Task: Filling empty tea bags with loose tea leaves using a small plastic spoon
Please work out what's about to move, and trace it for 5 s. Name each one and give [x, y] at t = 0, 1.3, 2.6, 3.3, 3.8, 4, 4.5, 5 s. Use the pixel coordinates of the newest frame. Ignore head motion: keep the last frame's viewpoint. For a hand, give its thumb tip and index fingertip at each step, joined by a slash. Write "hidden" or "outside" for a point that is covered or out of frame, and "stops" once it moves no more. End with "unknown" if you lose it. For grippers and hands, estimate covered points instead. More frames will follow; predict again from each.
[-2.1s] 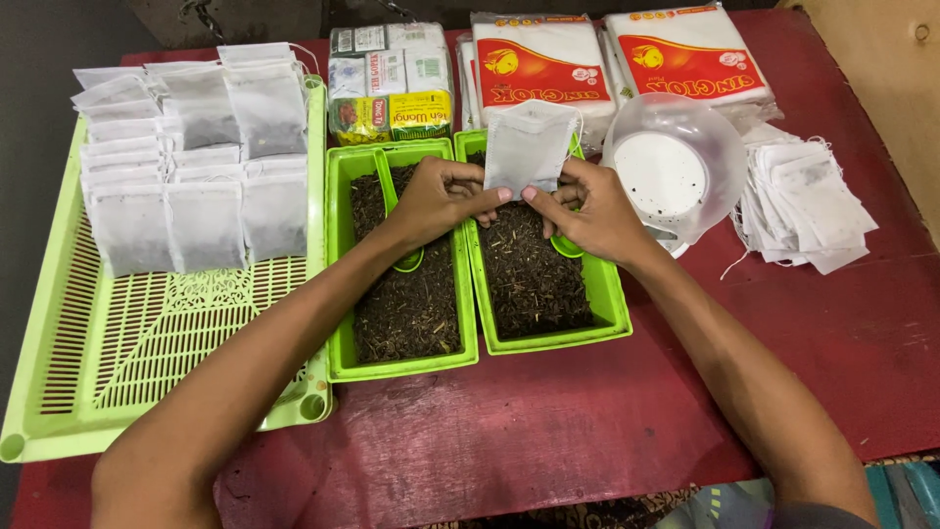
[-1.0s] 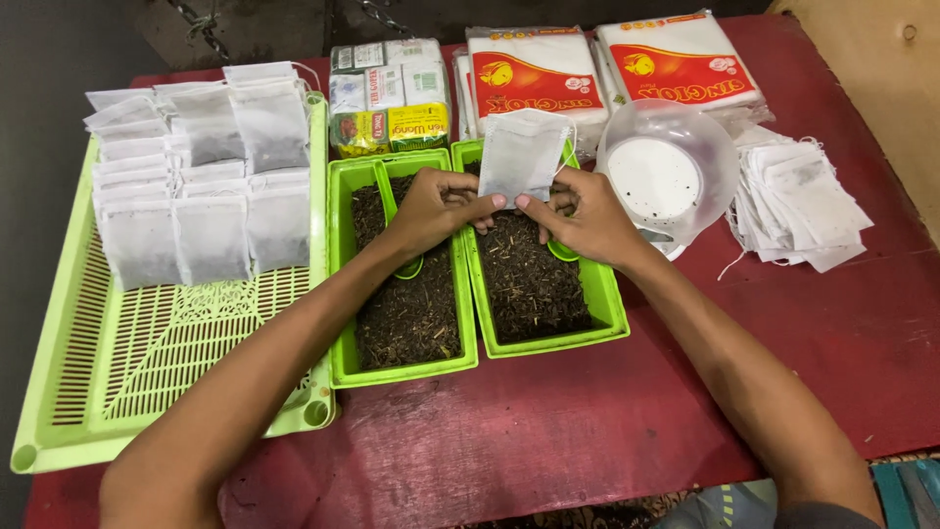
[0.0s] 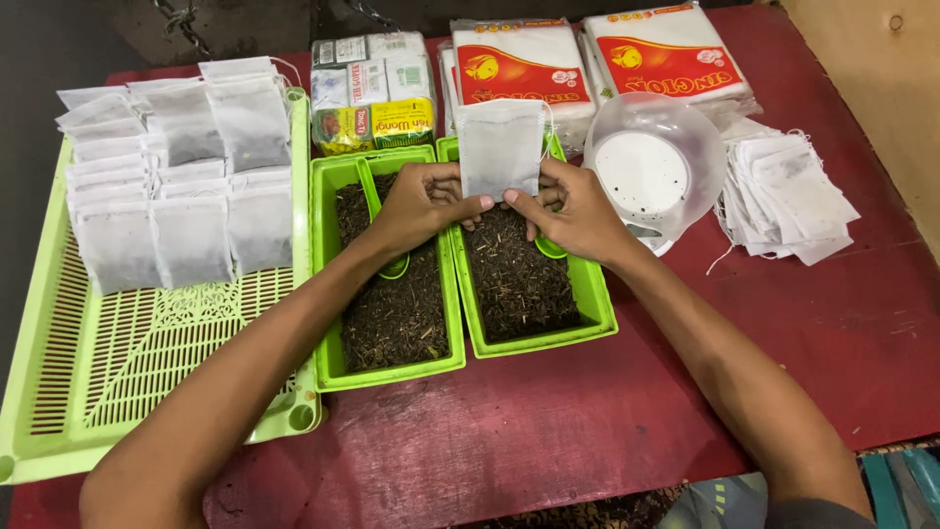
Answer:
white drawstring tea bag: [501, 150] [503, 139] [508, 209] [481, 163] [506, 170] [503, 176] [509, 190] [496, 181]
left hand: [491, 206]/[488, 194] [488, 190]/[470, 180] [488, 203]/[491, 175] [484, 188]/[485, 170] [498, 192]/[499, 170] [488, 198]/[489, 179] [486, 192]/[474, 177] [465, 171]/[470, 158]
right hand: [511, 200]/[504, 177] [526, 190]/[513, 166] [514, 203]/[501, 166] [521, 191]/[510, 181] [513, 198]/[506, 173] [529, 184]/[524, 170] [512, 206]/[531, 194] [541, 161]/[552, 121]

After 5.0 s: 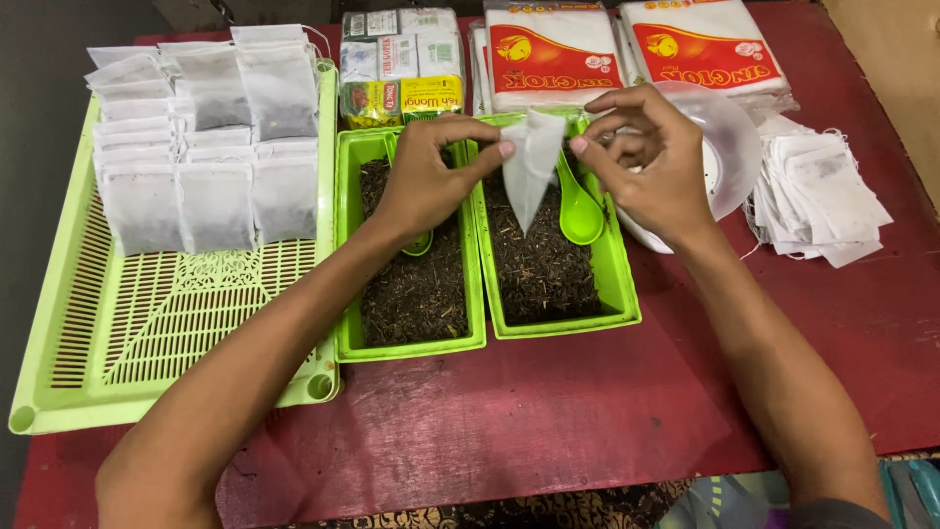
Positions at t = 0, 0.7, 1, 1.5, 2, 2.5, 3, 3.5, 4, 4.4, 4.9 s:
white drawstring tea bag: [530, 162] [506, 148] [508, 147] [505, 153] [505, 152] [504, 151] [502, 152] [502, 153] [508, 153] [514, 155] [518, 168]
green plastic spoon: [574, 197] [585, 188] [599, 133] [561, 160] [563, 171] [584, 151] [570, 181] [569, 173] [582, 156] [641, 103] [602, 126]
left hand: [500, 149]/[506, 136] [491, 131]/[490, 116] [492, 132]/[492, 118] [485, 135]/[492, 124] [486, 136]/[493, 125] [484, 133]/[493, 125] [483, 131]/[492, 123] [483, 133]/[492, 123] [492, 131]/[491, 121] [499, 135]/[499, 125] [506, 147]/[506, 137]
right hand: [578, 143]/[593, 103] [588, 170]/[577, 149] [614, 130]/[602, 118] [570, 167]/[546, 163] [569, 174]/[552, 169] [589, 143]/[578, 135] [580, 160]/[572, 142] [576, 154]/[575, 142] [589, 129]/[596, 123] [660, 73]/[674, 75] [593, 143]/[620, 130]

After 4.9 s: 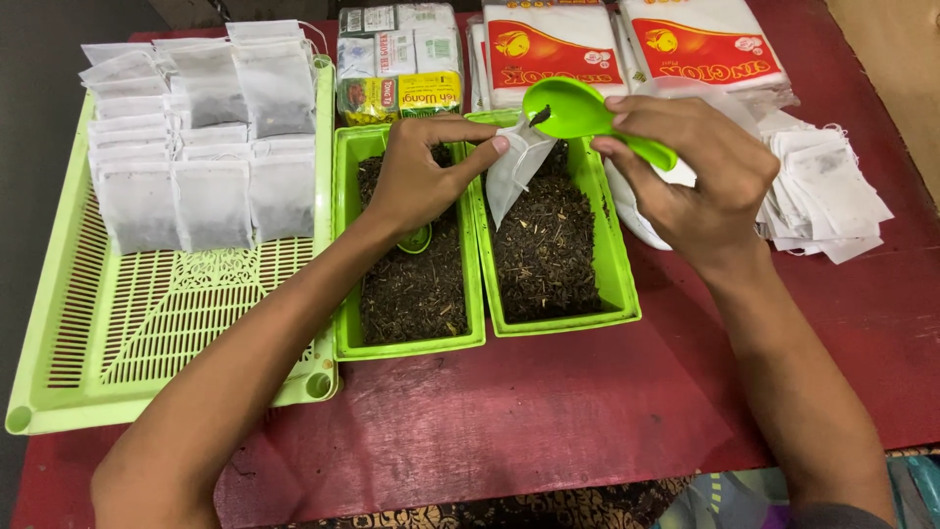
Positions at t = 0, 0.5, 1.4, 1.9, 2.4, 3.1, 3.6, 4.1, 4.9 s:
white drawstring tea bag: [515, 165] [513, 162] [507, 160] [504, 158] [498, 145] [492, 145] [494, 145] [497, 141] [502, 138]
green plastic spoon: [599, 121] [598, 122] [583, 207] [575, 174] [590, 188] [560, 211] [586, 163] [586, 151] [595, 142]
left hand: [504, 144]/[503, 134] [502, 141]/[502, 130] [497, 135]/[497, 130] [487, 129]/[496, 126] [487, 119]/[486, 114] [480, 113]/[480, 105] [482, 117]/[479, 105] [483, 116]/[483, 106] [482, 124]/[487, 112]
right hand: [591, 139]/[618, 126] [594, 134]/[617, 121] [558, 199]/[581, 175] [564, 176]/[566, 157] [583, 173]/[596, 159] [546, 184]/[558, 188] [593, 124]/[603, 134] [591, 154]/[588, 143] [605, 136]/[605, 121]

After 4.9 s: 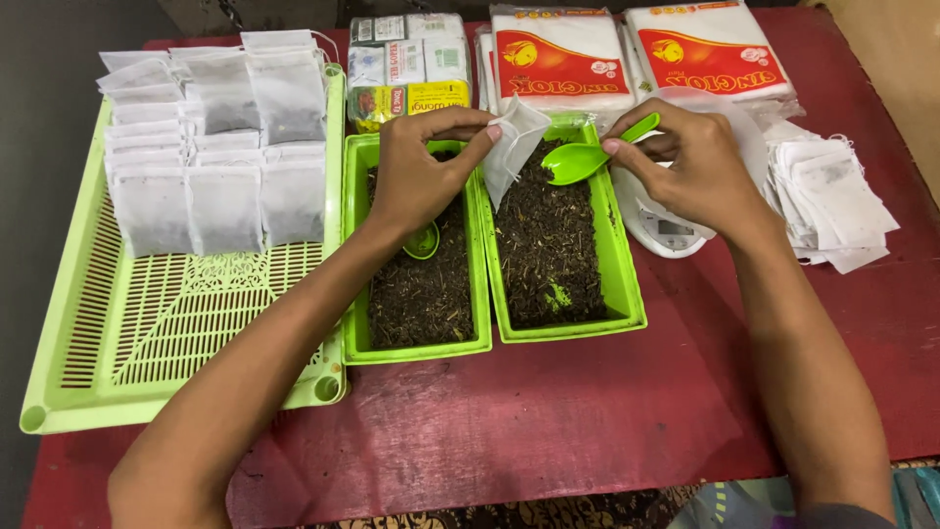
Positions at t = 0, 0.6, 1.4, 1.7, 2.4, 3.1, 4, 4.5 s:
white drawstring tea bag: [511, 147] [520, 165] [525, 176] [525, 175] [513, 145] [514, 154] [516, 160] [525, 178]
green plastic spoon: [602, 151] [648, 104] [625, 129] [607, 135] [618, 204] [598, 202] [607, 162] [640, 111]
left hand: [492, 134]/[497, 122] [511, 152]/[503, 141] [523, 162]/[515, 148] [522, 161]/[514, 146] [488, 128]/[489, 111] [494, 135]/[501, 122] [503, 142]/[505, 135] [519, 158]/[517, 149]
right hand: [612, 146]/[613, 131] [671, 88]/[682, 82] [632, 130]/[654, 116] [611, 165]/[621, 142] [616, 201]/[635, 189] [596, 202]/[609, 184] [619, 149]/[620, 143] [650, 102]/[661, 96]

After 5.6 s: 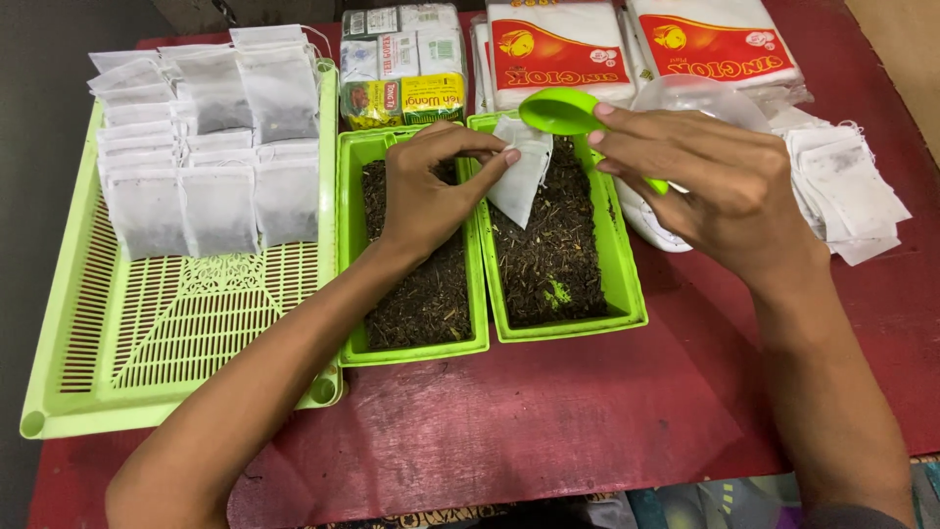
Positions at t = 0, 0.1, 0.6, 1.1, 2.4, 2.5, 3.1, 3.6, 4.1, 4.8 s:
white drawstring tea bag: [520, 170] [516, 165] [502, 132] [504, 140] [520, 175] [518, 173] [502, 145] [511, 167] [540, 128] [533, 136]
green plastic spoon: [592, 125] [595, 121] [608, 134] [571, 140] [608, 117] [595, 120] [585, 145] [562, 190] [562, 190] hidden
left hand: [514, 157]/[506, 148] [509, 151]/[502, 140] [482, 127]/[482, 109] [474, 123]/[485, 105] [511, 147]/[509, 133] [507, 144]/[506, 131] [481, 126]/[485, 108] [498, 138]/[515, 126] [490, 137]/[515, 128] [521, 164]/[526, 161]
right hand: [604, 168]/[598, 148] [606, 152]/[601, 128] [609, 144]/[606, 120] [588, 155]/[567, 145] [608, 144]/[625, 122] [612, 147]/[611, 145] [594, 142]/[586, 131] [575, 161]/[566, 99] [547, 170]/[546, 166] [541, 188]/[534, 159]

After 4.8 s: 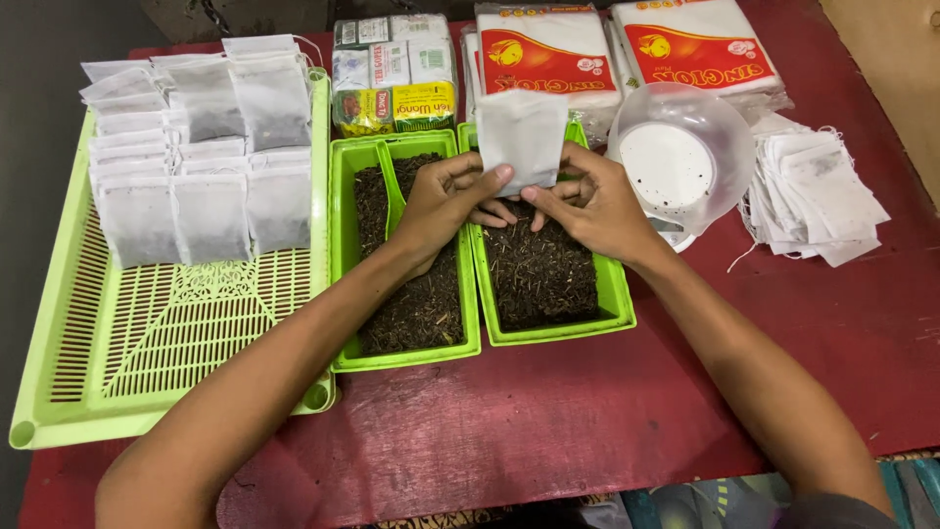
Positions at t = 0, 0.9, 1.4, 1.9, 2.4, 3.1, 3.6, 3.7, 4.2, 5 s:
white drawstring tea bag: [521, 143] [531, 131] [526, 137] [517, 145] [521, 148] [531, 174] [524, 142] [522, 140] [515, 187] [534, 150]
left hand: [511, 170]/[515, 167] [520, 185]/[520, 184] [522, 192]/[518, 172] [520, 198]/[513, 167] [507, 173]/[512, 162] [520, 205]/[519, 169] [507, 171]/[514, 166] [510, 177]/[513, 163] [511, 202]/[509, 181] [517, 187]/[516, 176]

